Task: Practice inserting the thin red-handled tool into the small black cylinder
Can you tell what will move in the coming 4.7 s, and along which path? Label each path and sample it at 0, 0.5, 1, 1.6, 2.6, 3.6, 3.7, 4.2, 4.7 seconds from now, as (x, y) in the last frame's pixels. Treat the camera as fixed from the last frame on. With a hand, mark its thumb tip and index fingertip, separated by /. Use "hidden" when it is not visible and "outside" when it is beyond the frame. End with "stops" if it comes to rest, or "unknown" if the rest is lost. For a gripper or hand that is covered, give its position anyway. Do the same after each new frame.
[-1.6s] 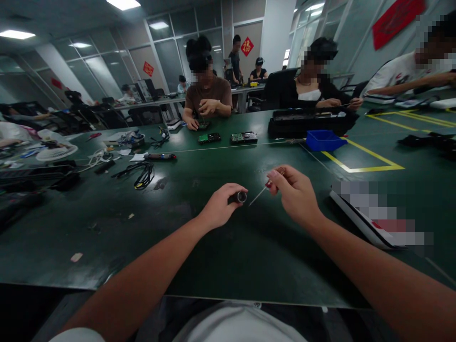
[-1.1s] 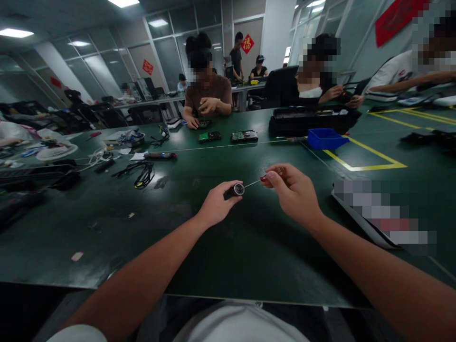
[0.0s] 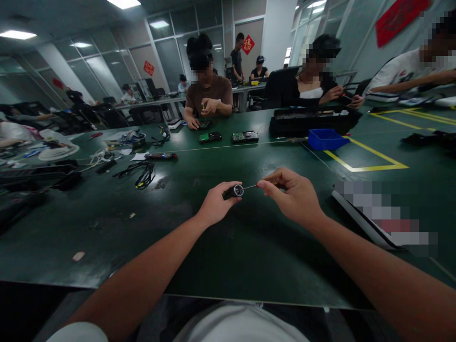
right hand: (258, 183)/(263, 185) (260, 185)/(257, 182) (263, 181)/(256, 181) (263, 179)/(258, 186) (273, 166)/(268, 172) (267, 172)/(260, 183) (264, 173)/(260, 182) (265, 174)/(259, 183) (273, 165)/(270, 174)

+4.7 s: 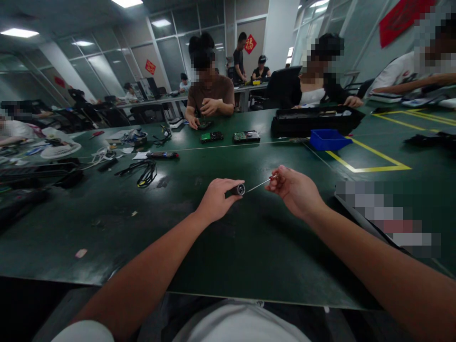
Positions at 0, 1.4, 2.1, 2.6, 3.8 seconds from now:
left hand: (240, 196)/(245, 182) (241, 200)/(244, 184) (241, 199)/(243, 185) (239, 194)/(239, 179) (244, 197)/(237, 197)
right hand: (277, 165)/(273, 174) (270, 173)/(267, 176) (271, 173)/(268, 176) (274, 172)/(271, 175) (271, 174)/(268, 177)

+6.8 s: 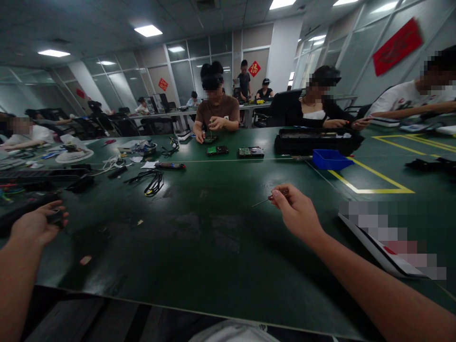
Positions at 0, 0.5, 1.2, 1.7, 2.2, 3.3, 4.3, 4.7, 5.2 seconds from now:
small black cylinder: (55, 218) (58, 216) (114, 195) (208, 187) (242, 208) (243, 206) stops
left hand: (62, 215)/(61, 206) (64, 213)/(63, 204) (118, 194)/(117, 185) (210, 185)/(214, 177) (246, 216)/(250, 201) (250, 213)/(252, 200) stops
right hand: (273, 191)/(270, 195) (273, 191)/(271, 194) (270, 191)/(268, 195) (269, 193)/(267, 191) (268, 195)/(270, 204) (276, 190)/(268, 199) (279, 186)/(272, 191) (271, 190)/(269, 197) (273, 191)/(269, 193)

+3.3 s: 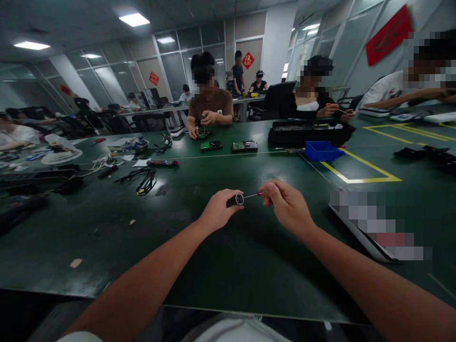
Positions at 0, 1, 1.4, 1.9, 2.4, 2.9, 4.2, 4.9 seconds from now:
right hand: (266, 184)/(260, 193) (270, 180)/(264, 185) (262, 184)/(261, 191) (264, 185)/(260, 187) (274, 176)/(269, 182) (264, 181)/(262, 189) (270, 179)/(265, 185) (266, 183)/(264, 187)

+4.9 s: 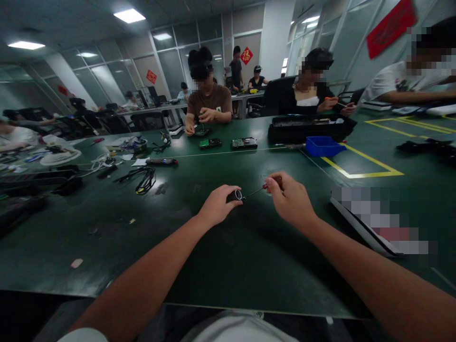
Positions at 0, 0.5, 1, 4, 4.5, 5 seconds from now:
small black cylinder: (234, 196) (226, 187) (236, 192) (38, 224) stops
left hand: (241, 202)/(242, 190) (238, 187)/(234, 183) (243, 196)/(239, 192) (43, 221)/(45, 211) stops

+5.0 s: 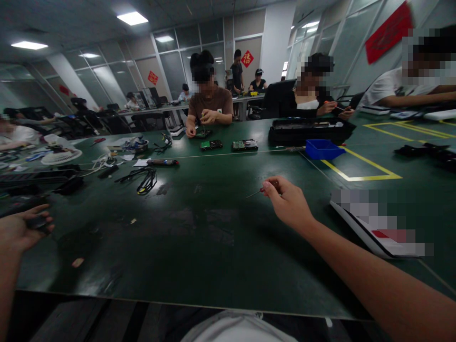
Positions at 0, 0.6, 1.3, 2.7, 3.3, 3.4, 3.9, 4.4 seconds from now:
small black cylinder: (37, 223) (89, 201) (226, 188) (236, 196) stops
left hand: (43, 222)/(46, 210) (95, 198)/(99, 187) (227, 188)/(232, 175) (242, 203)/(244, 189) stops

